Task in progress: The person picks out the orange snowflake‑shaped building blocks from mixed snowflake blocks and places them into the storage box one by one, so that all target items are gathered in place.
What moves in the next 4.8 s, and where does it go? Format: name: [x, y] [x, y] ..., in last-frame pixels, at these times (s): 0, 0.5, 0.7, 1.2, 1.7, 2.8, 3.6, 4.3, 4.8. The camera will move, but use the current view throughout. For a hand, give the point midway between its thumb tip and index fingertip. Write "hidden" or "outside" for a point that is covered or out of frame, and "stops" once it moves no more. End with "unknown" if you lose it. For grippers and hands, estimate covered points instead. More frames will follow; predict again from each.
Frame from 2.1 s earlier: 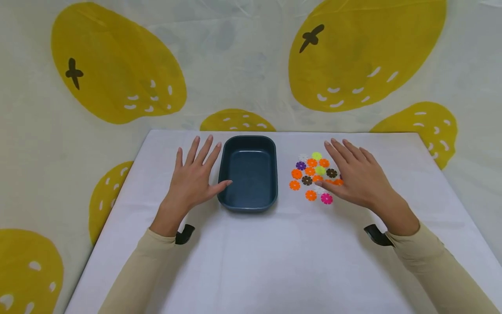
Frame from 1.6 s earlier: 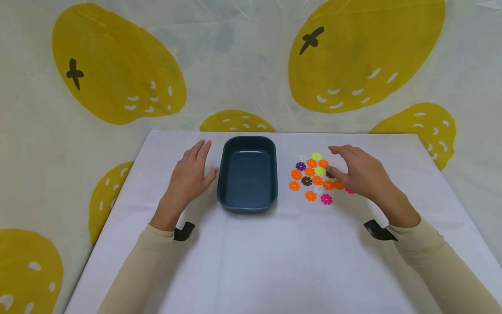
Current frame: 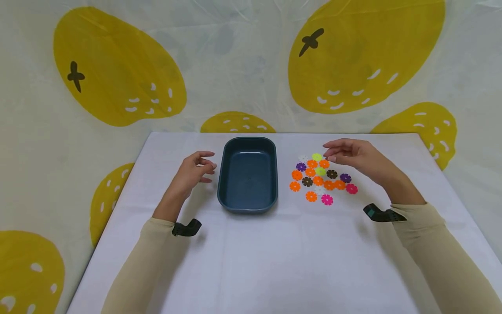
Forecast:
left hand: [218, 159] [222, 161] [223, 161] [226, 161] stops
right hand: [333, 153] [336, 153] [336, 154] [336, 156] [336, 158] [331, 162] stops

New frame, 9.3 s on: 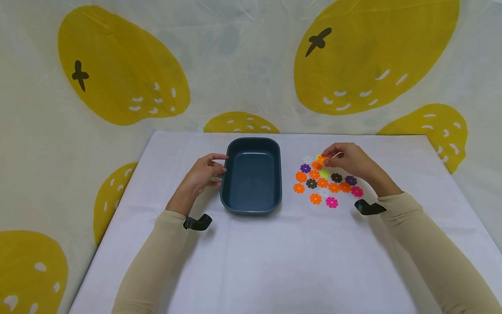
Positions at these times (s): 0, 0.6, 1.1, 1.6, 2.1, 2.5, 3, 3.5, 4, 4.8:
orange snowflake block: [322, 160] [315, 159] [307, 158] [299, 158] [293, 160] [286, 163] [279, 167] [271, 168] [263, 169] [250, 176]
right hand: [330, 160] [322, 158] [313, 157] [305, 157] [298, 159] [293, 162] [284, 167] [277, 168] [268, 169] [256, 173]

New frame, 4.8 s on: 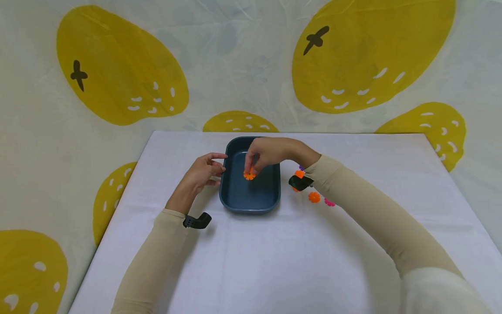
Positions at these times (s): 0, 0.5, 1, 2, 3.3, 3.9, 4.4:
orange snowflake block: [249, 175] [244, 182] [239, 189] [233, 201] stops
right hand: [255, 173] [249, 180] [244, 186] [243, 196] [252, 186] [261, 185] [269, 186]

